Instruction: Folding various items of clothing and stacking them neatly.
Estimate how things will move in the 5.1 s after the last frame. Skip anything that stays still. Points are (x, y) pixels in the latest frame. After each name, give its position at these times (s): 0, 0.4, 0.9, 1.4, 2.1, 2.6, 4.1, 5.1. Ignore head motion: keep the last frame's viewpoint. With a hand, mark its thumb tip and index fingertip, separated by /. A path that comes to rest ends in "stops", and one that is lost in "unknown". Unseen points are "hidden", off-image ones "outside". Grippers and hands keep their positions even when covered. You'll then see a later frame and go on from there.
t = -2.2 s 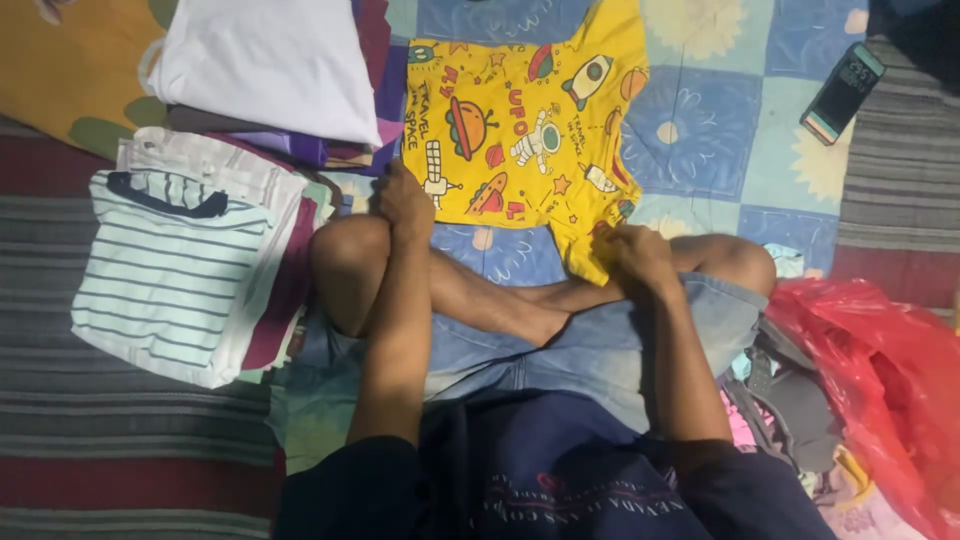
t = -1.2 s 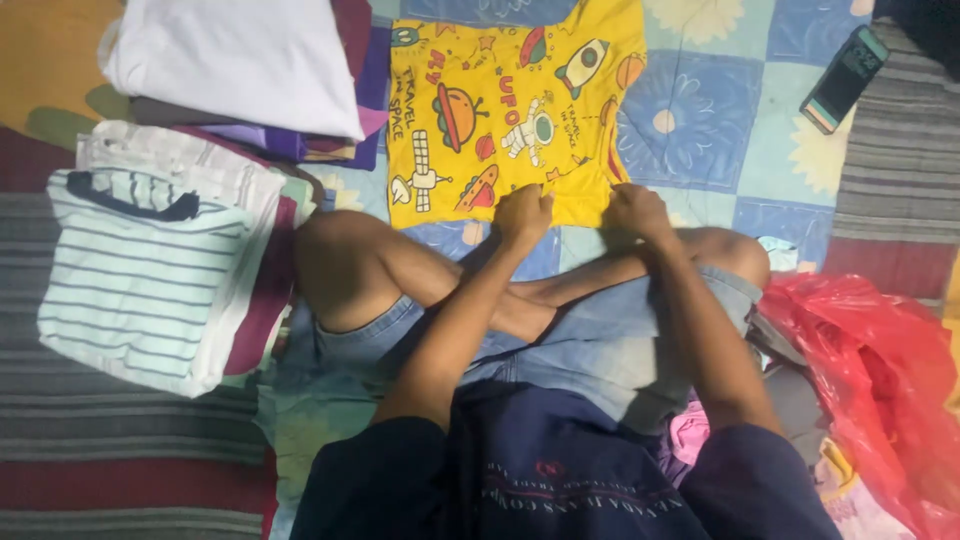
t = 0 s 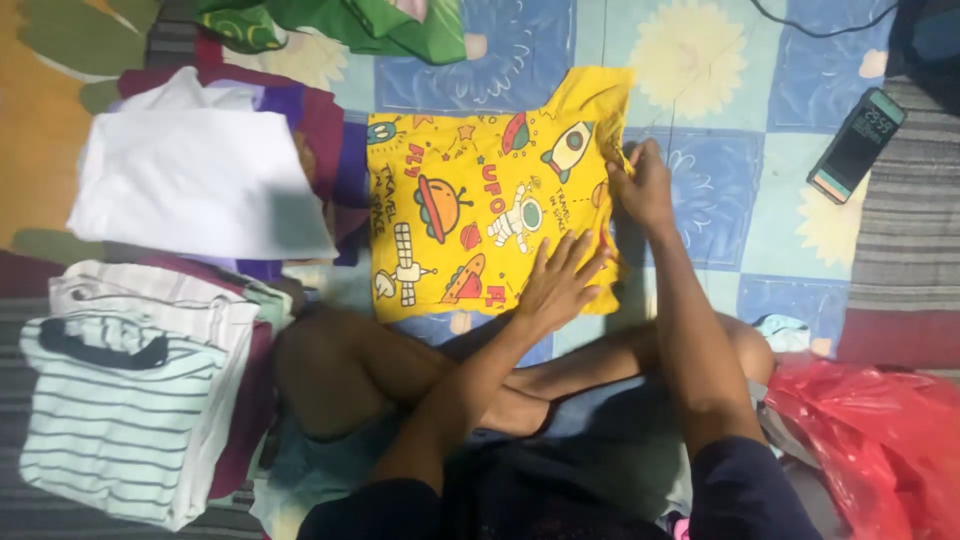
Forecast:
yellow space-print T-shirt: (495, 207) (497, 208) (511, 213) (501, 221) (502, 222) (506, 198) (520, 206) (508, 234)
left hand: (603, 287)/(611, 244) (585, 216)/(577, 196) (582, 117)/(558, 84) (532, 133)/(538, 113) (464, 235)/(458, 198) (435, 289)/(434, 255) (434, 205)/(426, 173) (399, 203)/(409, 200)
right hand: (611, 164)/(633, 158) (617, 106)/(634, 112) (615, 91)/(611, 87) (594, 169)/(593, 139) (587, 233)/(600, 201) (595, 304)/(595, 275) (623, 217)/(647, 178) (597, 243)/(596, 223)

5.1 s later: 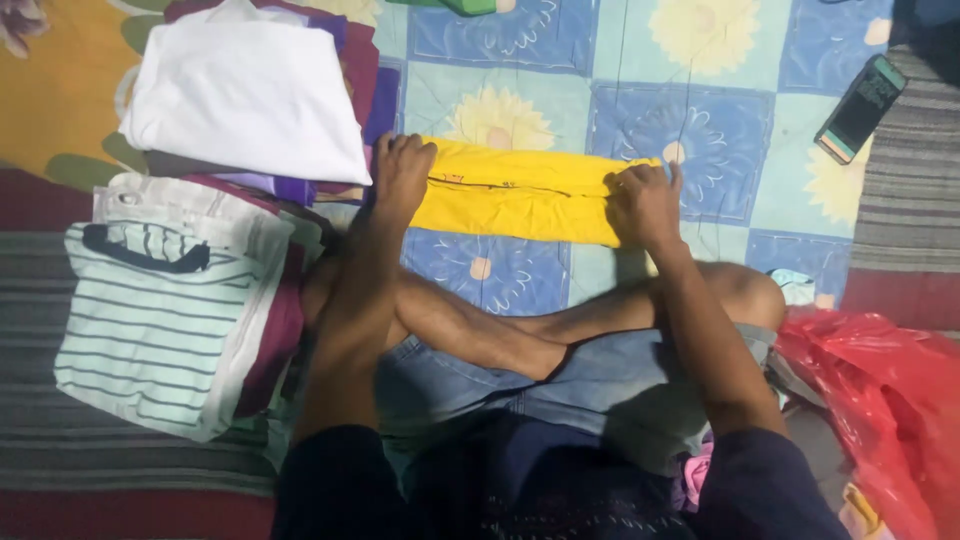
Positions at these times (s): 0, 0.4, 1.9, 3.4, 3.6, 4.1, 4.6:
yellow space-print T-shirt: (525, 192) (524, 194) (598, 189) (516, 182) (383, 124) (208, 44) (204, 57)
left hand: (420, 159)/(430, 156) (454, 152)/(452, 125) (581, 187)/(579, 145) (467, 174)/(452, 142) (292, 127)/(243, 77) (241, 68)/(168, 20) (514, 191)/(499, 152)
right hand: (611, 202)/(611, 183) (533, 209)/(552, 159) (621, 166)/(614, 162) (538, 200)/(537, 182) (420, 170)/(424, 123) (320, 147)/(320, 108) (513, 237)/(511, 219)

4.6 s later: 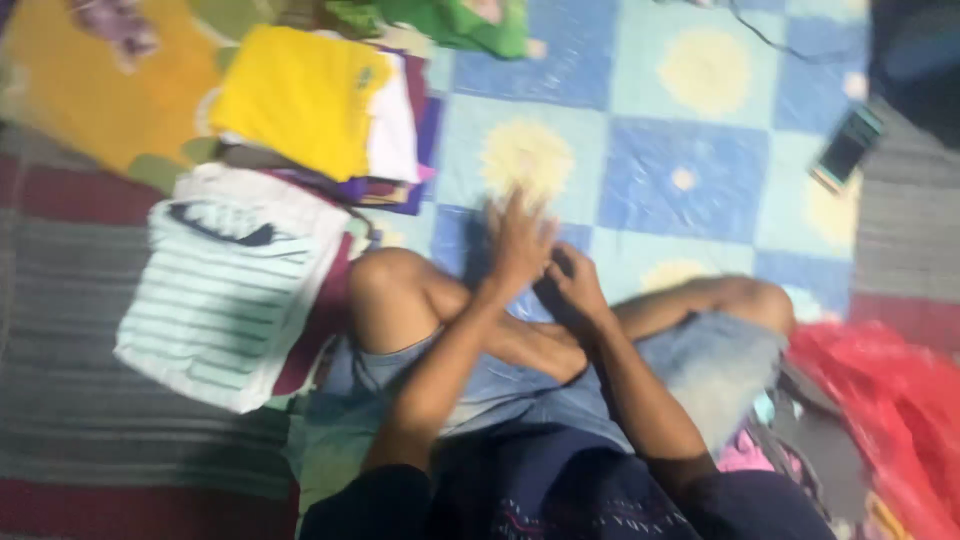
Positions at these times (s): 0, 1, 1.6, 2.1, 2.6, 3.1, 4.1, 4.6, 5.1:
pink garment: (746, 453) (746, 453) (823, 461) (860, 396) (834, 421) (872, 424) (888, 392) (838, 480) (832, 521)
purple garment: hidden (758, 526) (758, 526) (716, 479) (692, 420) (709, 420) (715, 443) (704, 447) (688, 447)
red plastic bag: (893, 405) (893, 405) (893, 405) (893, 405) (893, 405) (893, 405) (893, 405) (893, 405) outside
gray garment: (810, 428) (810, 428) (810, 428) (873, 319) (828, 320) (860, 312) (826, 299) stops
left hand: (552, 225)/(539, 193) (600, 305)/(597, 263) (601, 305)/(599, 265) (784, 446)/(800, 356) (684, 328)/(695, 301) (696, 358)/(730, 305) (742, 405)/(764, 373) (749, 423)/(802, 431) (703, 510)/(733, 522)
right hand: (549, 267)/(547, 251) (869, 415)/(880, 420) (827, 434)/(838, 424) (877, 359)/(900, 358) (921, 427)/outside (926, 437)/(915, 437) (898, 405)/(883, 406) (810, 459)/(812, 425) outside

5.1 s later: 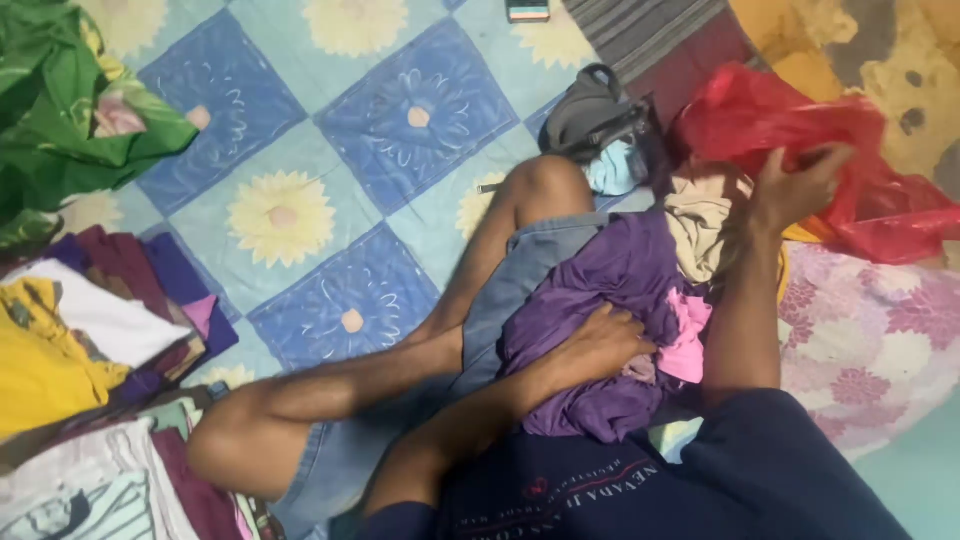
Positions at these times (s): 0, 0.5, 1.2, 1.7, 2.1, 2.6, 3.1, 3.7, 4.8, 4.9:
cream shirt with mustard sleeves: (702, 222) (712, 223) (324, 266) (208, 308) (172, 358) (323, 266) (288, 329) (317, 335) (294, 365) (288, 375)
purple garment: (588, 318) (590, 315) (517, 392) stops
red plastic bag: (810, 153) (687, 193) stops
left hand: (624, 361)/(650, 353) (619, 357)/(651, 344) (317, 250)/(304, 220) (56, 343)/(40, 321) (88, 348)/(101, 326) (207, 276)/(200, 264) (276, 289)/(287, 289) (372, 341)/(359, 343) (380, 323)/(392, 310) (383, 327)/(403, 320)
right hand: (774, 153)/(824, 143) (744, 174)/(750, 185) (458, 248)/(434, 181) (465, 204)/(429, 181) (519, 204)/(508, 203) (451, 112)/(457, 71) (370, 294)/(347, 280) (394, 356)/(411, 359) (378, 335)/(361, 285) (385, 315)/(371, 282)

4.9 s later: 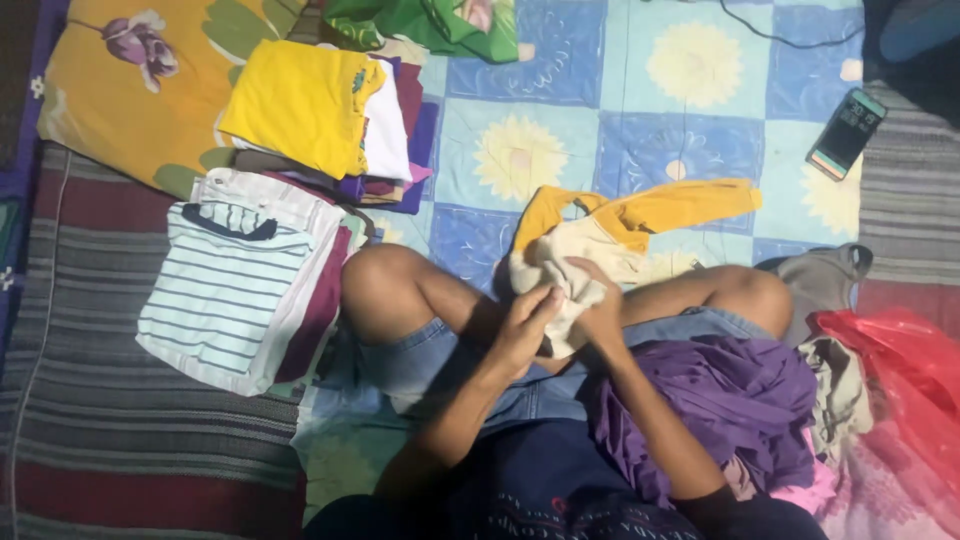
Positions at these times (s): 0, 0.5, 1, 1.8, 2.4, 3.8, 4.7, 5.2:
cream shirt with mustard sleeves: (578, 258) (595, 247) (586, 264) (596, 277) (564, 279) (568, 273) (572, 276) (587, 284)
left hand: (558, 296)/(571, 304) (552, 290)/(547, 252) (551, 275)/(557, 264) (560, 302)/(560, 284) (488, 242)/(497, 210) (541, 261)/(552, 239) (536, 270)/(539, 256) (590, 310)/(584, 294)
right hand: (558, 290)/(567, 260) (613, 223)/(620, 214) (589, 307)/(596, 255) (601, 285)/(604, 273) (638, 311)/(604, 305) (585, 297)/(594, 273) (599, 288)/(611, 291) (624, 265)/(629, 274)

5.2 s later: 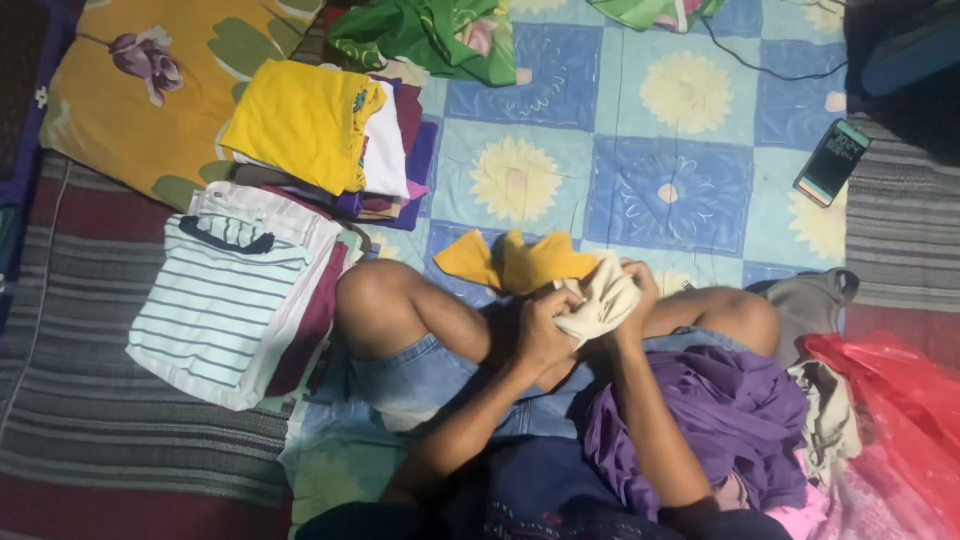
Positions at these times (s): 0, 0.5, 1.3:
cream shirt with mustard sleeves: (578, 289) (533, 291) (549, 291)
left hand: (580, 314)/(574, 298) (512, 274)/(525, 275) (529, 286)/(534, 273)
right hand: (613, 272)/(617, 280) (556, 307)/(560, 280) (581, 292)/(595, 294)

